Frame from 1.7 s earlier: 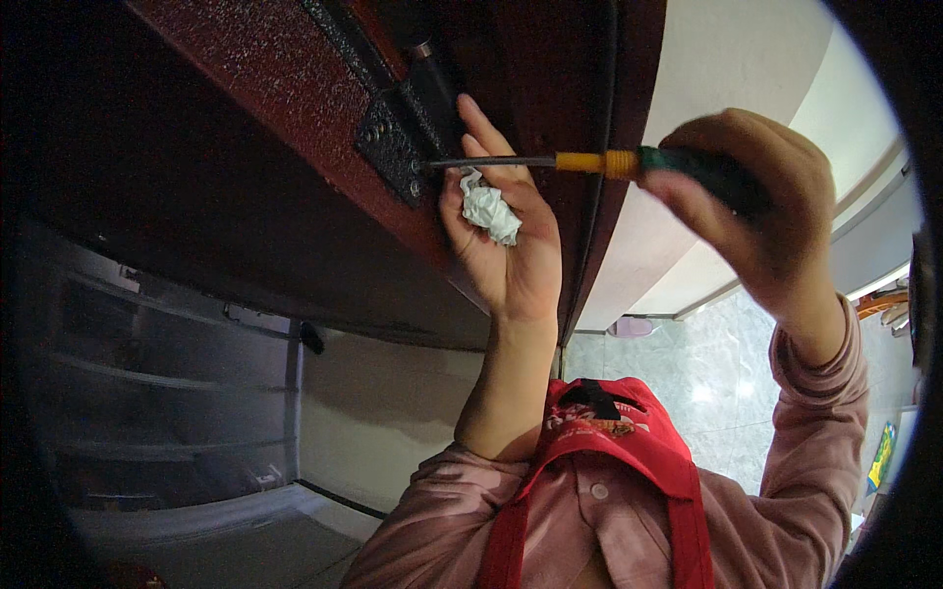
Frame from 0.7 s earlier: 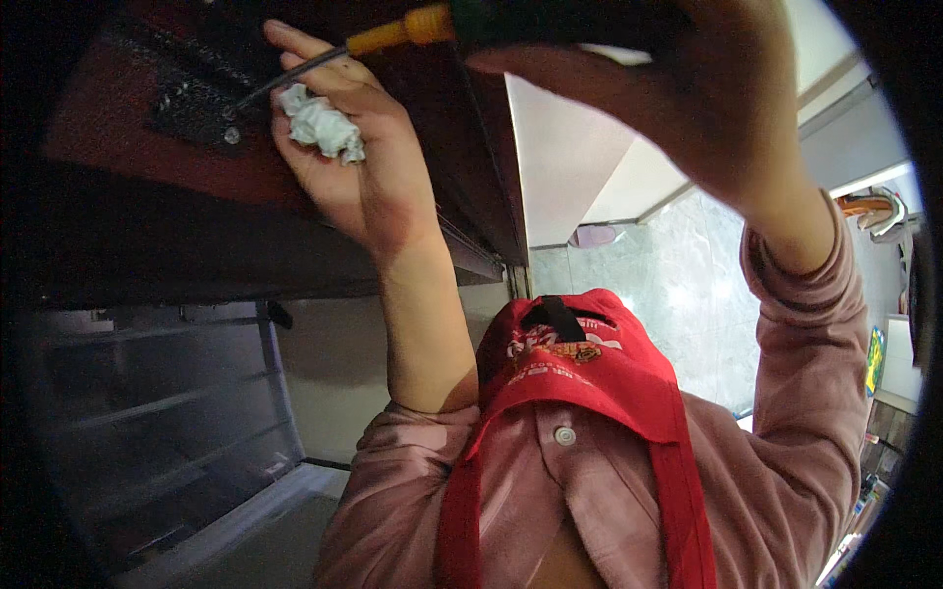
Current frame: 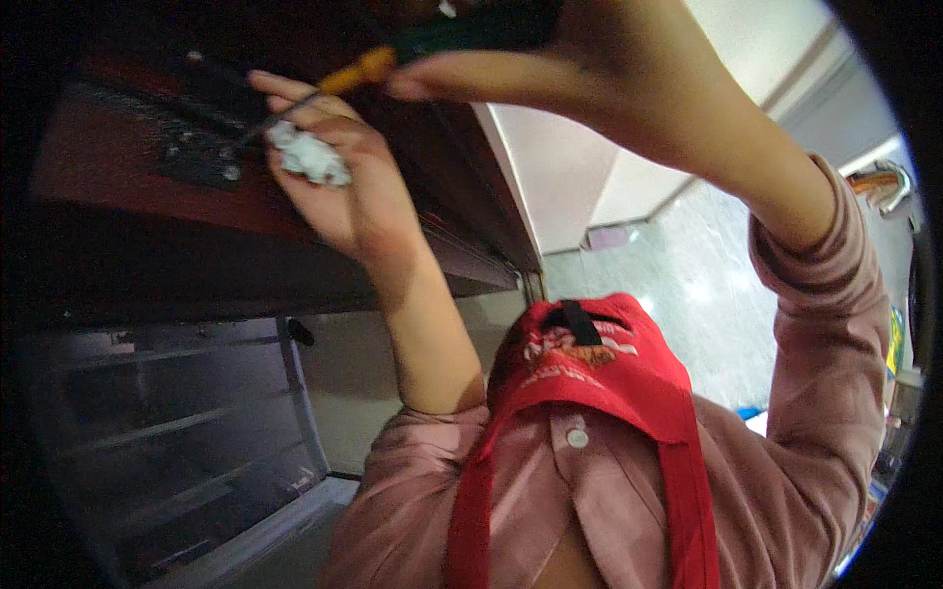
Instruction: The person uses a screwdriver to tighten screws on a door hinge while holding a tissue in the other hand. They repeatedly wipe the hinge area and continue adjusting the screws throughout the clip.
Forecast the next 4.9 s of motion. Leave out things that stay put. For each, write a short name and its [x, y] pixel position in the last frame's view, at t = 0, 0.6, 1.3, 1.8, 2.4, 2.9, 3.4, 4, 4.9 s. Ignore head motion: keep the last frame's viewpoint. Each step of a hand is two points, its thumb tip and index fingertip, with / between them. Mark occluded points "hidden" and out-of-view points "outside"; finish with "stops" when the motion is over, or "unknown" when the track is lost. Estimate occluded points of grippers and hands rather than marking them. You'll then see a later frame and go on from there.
green and yellow screwdriver: [371, 66] [428, 80] [416, 95] [414, 111] [413, 105] [401, 77] [396, 54] [408, 77] [254, 157]
crumpled white tissue: [308, 156] [335, 152] [327, 171] [319, 168] [329, 160] [319, 163] [328, 154] [320, 165] [342, 177]
small metal screw: [228, 152] [241, 146] [227, 170] [223, 169] [222, 160] [216, 163] [214, 161] [214, 171] hidden
right hand: [430, 80]/[443, 41] [462, 86]/[447, 60] [442, 88]/[484, 107] [442, 168]/[507, 166] [478, 111]/[473, 135] [462, 94]/[446, 70] [478, 50]/outside [445, 99]/[458, 44] [322, 171]/[272, 111]

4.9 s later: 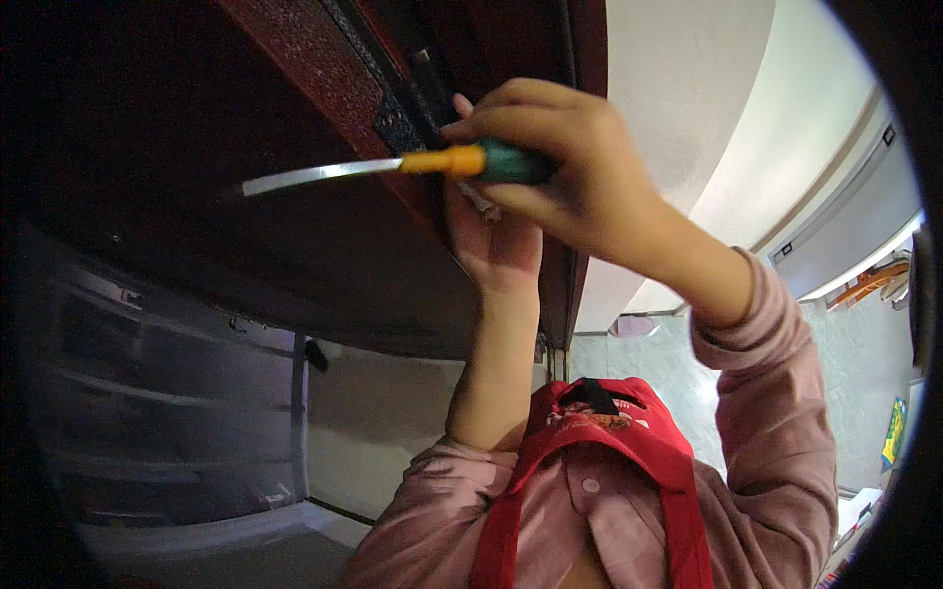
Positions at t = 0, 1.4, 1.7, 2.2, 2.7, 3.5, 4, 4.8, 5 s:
green and yellow screwdriver: [451, 161] [574, 158] [568, 156] [581, 143] [582, 146] [586, 179] [575, 169] [581, 172] [579, 164]
right hand: [497, 190]/[479, 135] [600, 183]/[604, 157] [594, 175]/[601, 165] [637, 156]/[613, 115] [611, 169]/[617, 119] [609, 171]/[627, 216] [599, 186]/[604, 190] [615, 195]/[598, 151] [617, 186]/[600, 146]

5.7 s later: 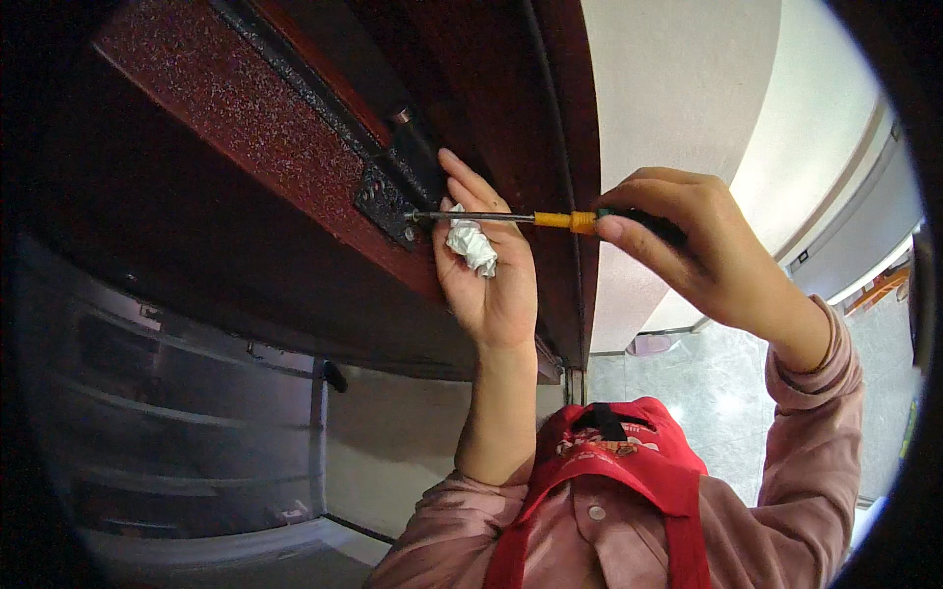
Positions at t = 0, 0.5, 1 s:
right hand: [609, 250]/[611, 208] [612, 250]/[612, 212] [602, 232]/[604, 196]

